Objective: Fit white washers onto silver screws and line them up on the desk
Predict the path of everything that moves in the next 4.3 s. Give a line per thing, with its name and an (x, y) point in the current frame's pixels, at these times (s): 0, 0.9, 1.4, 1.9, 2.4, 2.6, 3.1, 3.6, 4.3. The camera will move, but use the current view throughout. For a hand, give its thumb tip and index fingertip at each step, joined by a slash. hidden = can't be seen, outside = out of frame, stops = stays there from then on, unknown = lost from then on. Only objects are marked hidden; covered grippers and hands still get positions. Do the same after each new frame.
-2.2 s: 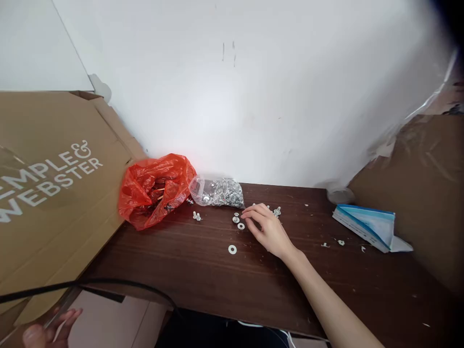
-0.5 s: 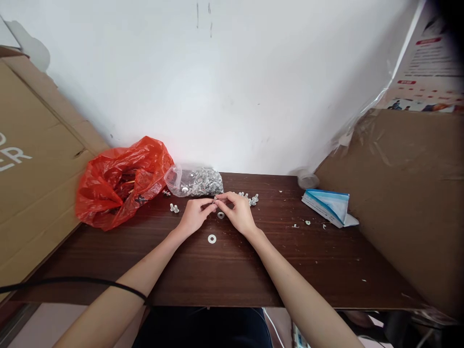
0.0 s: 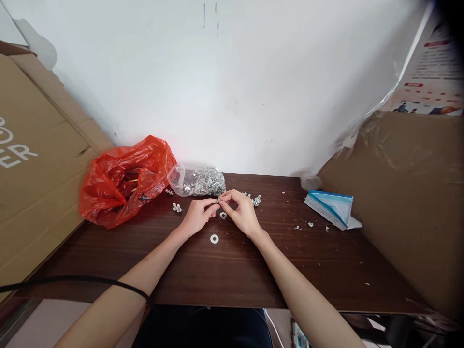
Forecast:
right hand: (222, 201)/(220, 203) (220, 201)/(221, 206) (224, 199)/(227, 208) (223, 202)/(223, 200) (221, 205)/(221, 201) (221, 205)/(221, 203) (221, 205)/(220, 202) (222, 204)/(227, 210) (221, 206)/(226, 210)

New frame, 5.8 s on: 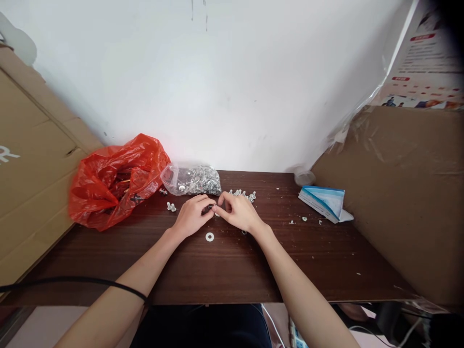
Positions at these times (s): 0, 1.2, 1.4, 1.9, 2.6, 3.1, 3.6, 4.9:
left hand: (213, 208)/(214, 210) (211, 210)/(210, 215) (211, 210)/(214, 210) (211, 209)/(211, 213) (212, 211)/(209, 217) (210, 209)/(214, 207) (192, 187)/(195, 179) (149, 147)/(152, 142)
right hand: (213, 206)/(221, 210) (212, 206)/(222, 218) (211, 210)/(219, 212) (213, 205)/(221, 214) (213, 206)/(221, 217) (212, 209)/(216, 206) (219, 201)/(221, 200) (217, 202)/(217, 202)

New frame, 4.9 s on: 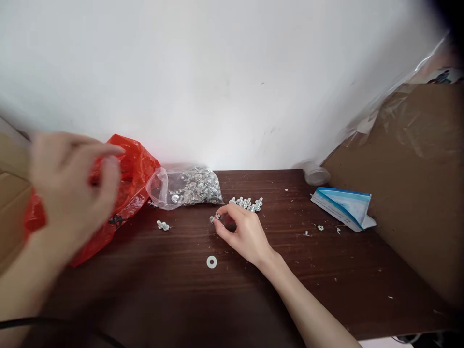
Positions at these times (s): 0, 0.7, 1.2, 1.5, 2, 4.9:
silver screw with washer: (215, 218) (220, 210) (219, 213) (216, 215) (216, 214) (213, 218)
left hand: (120, 162)/(124, 154) (215, 210)/(221, 208) (219, 212)/(222, 211) (215, 214)/(218, 211) (217, 213)/(216, 210) unknown
right hand: (218, 220)/(218, 219) (224, 214)/(220, 210) (223, 216)/(217, 212) (219, 218)/(211, 213) (221, 217)/(212, 212) (220, 221)/(210, 217)

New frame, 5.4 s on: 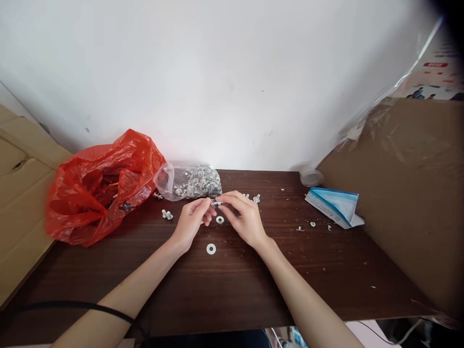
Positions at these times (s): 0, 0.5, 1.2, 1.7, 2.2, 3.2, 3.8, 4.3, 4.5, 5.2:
left hand: (215, 199)/(216, 209) (215, 207)/(214, 200) (212, 206)/(212, 200) (213, 208)/(215, 201) (213, 206)/(214, 207) (211, 206)/(211, 205) (212, 210)/(215, 208) stops
right hand: (223, 205)/(214, 202) (222, 205)/(218, 202) (219, 208)/(219, 210) (216, 211)/(217, 212) (216, 211)/(217, 210) (215, 211)/(216, 207) (214, 213)/(218, 216) (214, 214)/(216, 211) stops

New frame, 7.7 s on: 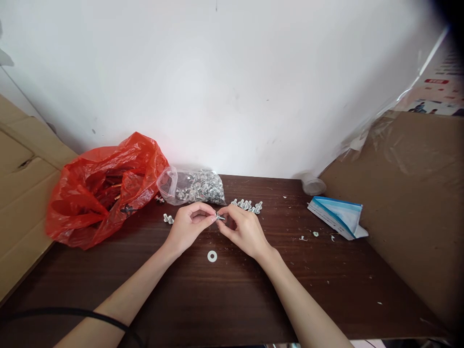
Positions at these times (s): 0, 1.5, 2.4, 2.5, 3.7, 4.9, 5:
right hand: (220, 220)/(218, 217) (220, 221)/(219, 218) (220, 222)/(220, 221) (219, 223)/(221, 221) (219, 226)/(230, 235) (221, 223)/(223, 235) (222, 221)/(225, 234)

